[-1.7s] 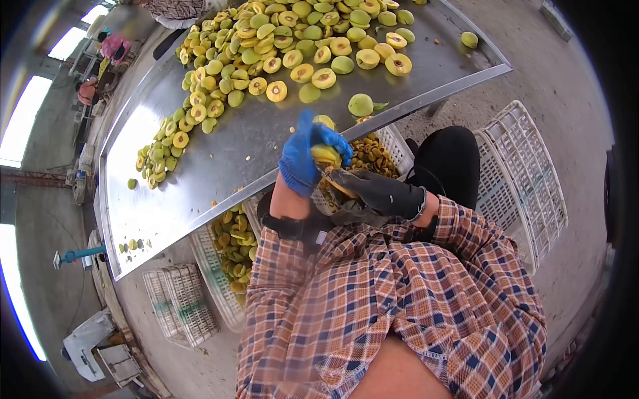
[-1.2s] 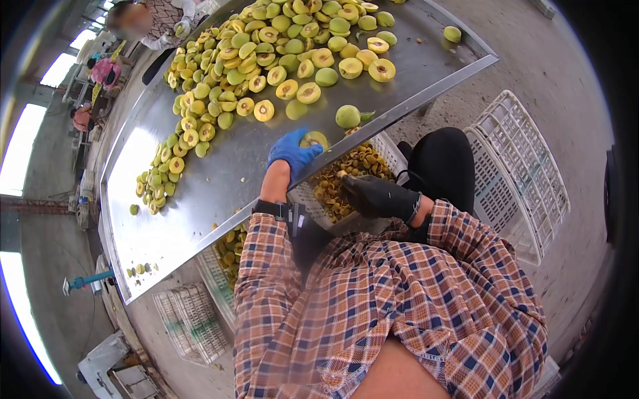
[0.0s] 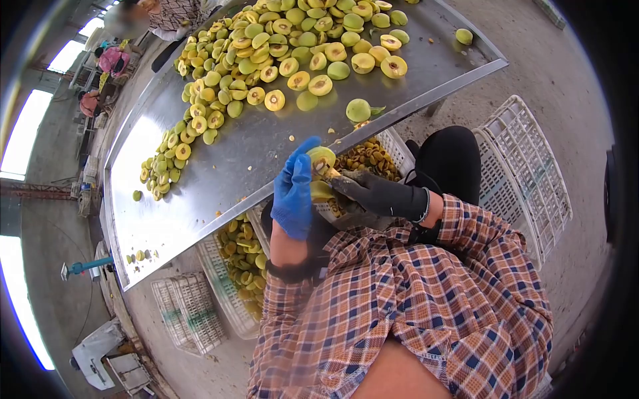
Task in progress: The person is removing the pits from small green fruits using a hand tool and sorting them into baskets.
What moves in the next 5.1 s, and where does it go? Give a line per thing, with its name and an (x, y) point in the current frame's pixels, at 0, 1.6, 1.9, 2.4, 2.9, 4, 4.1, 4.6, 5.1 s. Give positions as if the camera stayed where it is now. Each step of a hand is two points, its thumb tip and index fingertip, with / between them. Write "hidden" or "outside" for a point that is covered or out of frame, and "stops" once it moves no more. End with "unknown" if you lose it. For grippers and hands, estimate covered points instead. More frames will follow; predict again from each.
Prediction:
wooden-handled pitting tool: (333, 175) (349, 182) (347, 173) (373, 156) (341, 141) (341, 179) (343, 175) (330, 170) (353, 155)
green fruit half: (321, 191) (210, 259) hidden hidden hidden hidden hidden hidden hidden
green fruit half: (321, 160) (218, 252) hidden hidden hidden hidden hidden hidden hidden
green fruit half: (321, 85) (321, 85) (321, 85) (324, 94) (327, 135) (335, 148) (333, 148) (308, 130) (305, 136)
left hand: (302, 155)/(313, 141) (201, 261)/(203, 249) (202, 212)/(205, 201) (328, 91)/(316, 81) (337, 133)/(331, 111) (307, 108)/(342, 133) (314, 109)/(341, 135) (291, 106)/(311, 115) (318, 110)/(308, 96)
right hand: (335, 183)/(334, 199) (354, 190)/(353, 189) (362, 183)/(356, 175) (373, 161)/(368, 172) (348, 148)/(340, 156) (346, 177)/(335, 186) (350, 175)/(337, 180) (340, 179)/(336, 195) (356, 161)/(350, 177)

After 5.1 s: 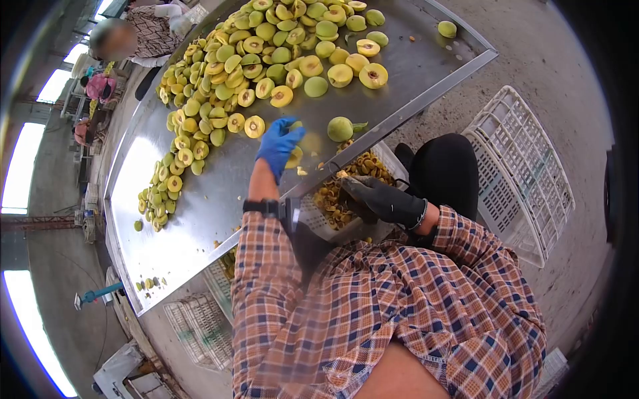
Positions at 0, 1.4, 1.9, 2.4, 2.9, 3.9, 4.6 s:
wooden-handled pitting tool: (342, 176) (348, 204) (364, 186) (352, 199) (319, 159) (327, 220) (348, 161)
green fruit half: (293, 157) (293, 216) (247, 306) hidden hidden hidden hidden
green fruit half: (297, 129) (301, 177) hidden hidden hidden hidden hidden
green fruit half: (255, 127) (255, 127) (255, 127) (255, 127) (286, 140) (312, 194) (308, 159)
green fruit half: (339, 129) (339, 129) (339, 129) (339, 129) (339, 129) (339, 129) (317, 130)
left hand: (302, 129)/(291, 114) (281, 172)/(313, 165) (220, 302)/(227, 296) (236, 150)/(231, 142) (282, 135)/(277, 122) (291, 150)/(310, 184) (308, 122)/(321, 122)
right hand: (345, 182)/(341, 197) (351, 214)/(334, 213) (373, 199)/(357, 191) (357, 201)/(352, 202) (333, 173)/(326, 177) (331, 220)/(315, 212) (356, 177)/(343, 179)

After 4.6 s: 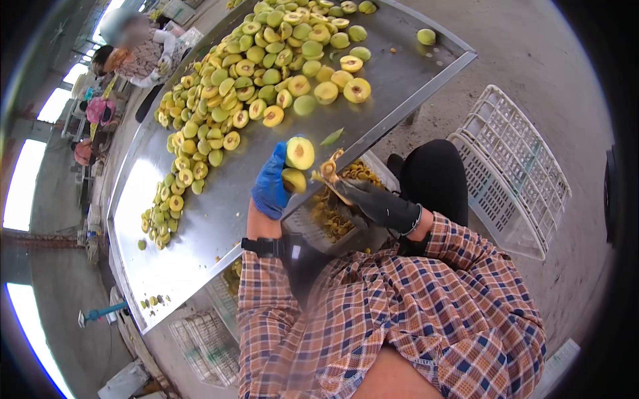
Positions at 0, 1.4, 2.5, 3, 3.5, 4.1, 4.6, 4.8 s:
wooden-handled pitting tool: (330, 180) (311, 219) (325, 222) (322, 221) (326, 235) (319, 234) (325, 257) (307, 235)
green fruit half: (294, 181) (294, 240) (305, 253) (303, 254) (297, 263) (300, 260) (293, 256) (290, 254)
green fruit half: (300, 153) (297, 213) (311, 221) (303, 217) (309, 230) (309, 226) (319, 235) (287, 216)
left hand: (291, 146)/(304, 145) (272, 198)/(295, 193) (305, 216)/(315, 201) (284, 222)/(305, 203) (290, 230)/(305, 206) (294, 214)/(316, 210) (303, 219)/(316, 219) (275, 217)/(307, 207)
right hand: (339, 194)/(328, 197) (319, 229)/(315, 221) (331, 229)/(329, 219) (325, 234)/(325, 228) (331, 246)/(326, 238) (317, 239)/(322, 248) (317, 246)/(327, 267) (315, 249)/(321, 263)

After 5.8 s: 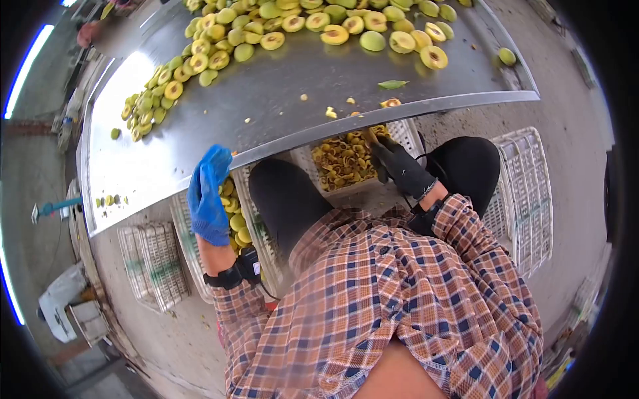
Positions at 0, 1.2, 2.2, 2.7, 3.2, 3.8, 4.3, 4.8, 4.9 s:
wooden-handled pitting tool: (372, 139) (387, 146) (358, 146) (360, 149) (351, 164) (371, 152) (364, 131) (362, 136) (358, 140)
yellow-fleshed fruit half: (334, 35) (334, 35) (334, 35) (334, 35) (334, 35) (334, 35) (313, 96) (332, 111) (333, 113)
green fruit half: hidden (314, 57) (340, 84) stops
left hand: (204, 171)/(212, 155) (328, 69)/(333, 49) (312, 120)/(321, 97) (329, 126)/(335, 106) (297, 102)/(340, 120) (291, 88)/(284, 74) (322, 100)/(320, 83) (343, 113)/(339, 89) (340, 116)/(337, 90)
right hand: (378, 147)/(375, 146) (389, 159)/(394, 162) (366, 159)/(359, 151) (369, 162)/(359, 157) (361, 166)/(348, 187) (378, 155)/(364, 169) (374, 141)/(358, 148) (367, 148)/(355, 146) (365, 148)/(352, 154)

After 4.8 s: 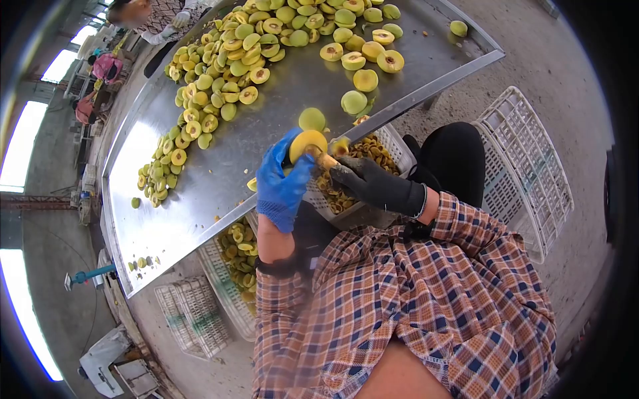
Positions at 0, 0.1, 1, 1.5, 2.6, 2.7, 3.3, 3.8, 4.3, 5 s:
wooden-handled pitting tool: (327, 162) (326, 166) (356, 170) (346, 179) (315, 180) (315, 181) (319, 179) (320, 178) (331, 189) (323, 186)
yellow-fleshed fruit half: (308, 147) (310, 148) (258, 173) hidden hidden hidden hidden hidden hidden hidden
green fruit half: (253, 185) (253, 185) (253, 185) (253, 185) (299, 174) (300, 175) (307, 171) (308, 171) (319, 181) (312, 169)
left hand: (307, 149)/(299, 130) (306, 151)/(298, 131) (239, 170)/(257, 154) (224, 210)/(226, 208) (269, 164)/(298, 148) (270, 165)/(297, 149) (291, 158)/(305, 148) (290, 158)/(306, 147) (299, 164)/(319, 157) (279, 145)/(318, 154)
right hand: (332, 171)/(326, 171) (332, 171)/(326, 179) (352, 193)/(344, 187) (368, 187)/(351, 177) (327, 194)/(317, 187) (327, 194)/(318, 189) (332, 204)/(325, 200) (331, 188)/(329, 202) (335, 197)/(332, 197) (332, 213)/(331, 216)

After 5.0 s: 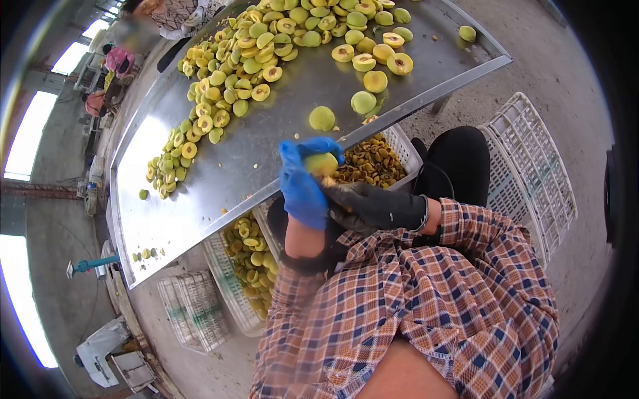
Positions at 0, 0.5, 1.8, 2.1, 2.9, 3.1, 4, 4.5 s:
wooden-handled pitting tool: (330, 184) (345, 176) (335, 168) (348, 176) (335, 174) (343, 186) (337, 192) (338, 185)
green fruit half: (321, 165) (294, 142) (316, 191) (312, 200) (323, 203) (321, 212) (324, 217) (326, 221)
green fruit half: (321, 119) (321, 119) (318, 160) (325, 173) (320, 167) (326, 178) (326, 177) (316, 177)
left hand: (288, 140)/(327, 151) (282, 116)/(302, 120) (296, 152)/(323, 141) (312, 162)/(331, 156) (298, 156)/(322, 145) (329, 173)/(333, 162) (314, 172)/(319, 158) (315, 175)/(315, 159)
right hand: (338, 210)/(337, 213) (348, 185)/(349, 196) (347, 176)/(338, 171) (359, 181)/(352, 172) (342, 183)/(334, 184) (348, 199)/(337, 186) (346, 189)/(338, 212) (343, 192)/(341, 200)

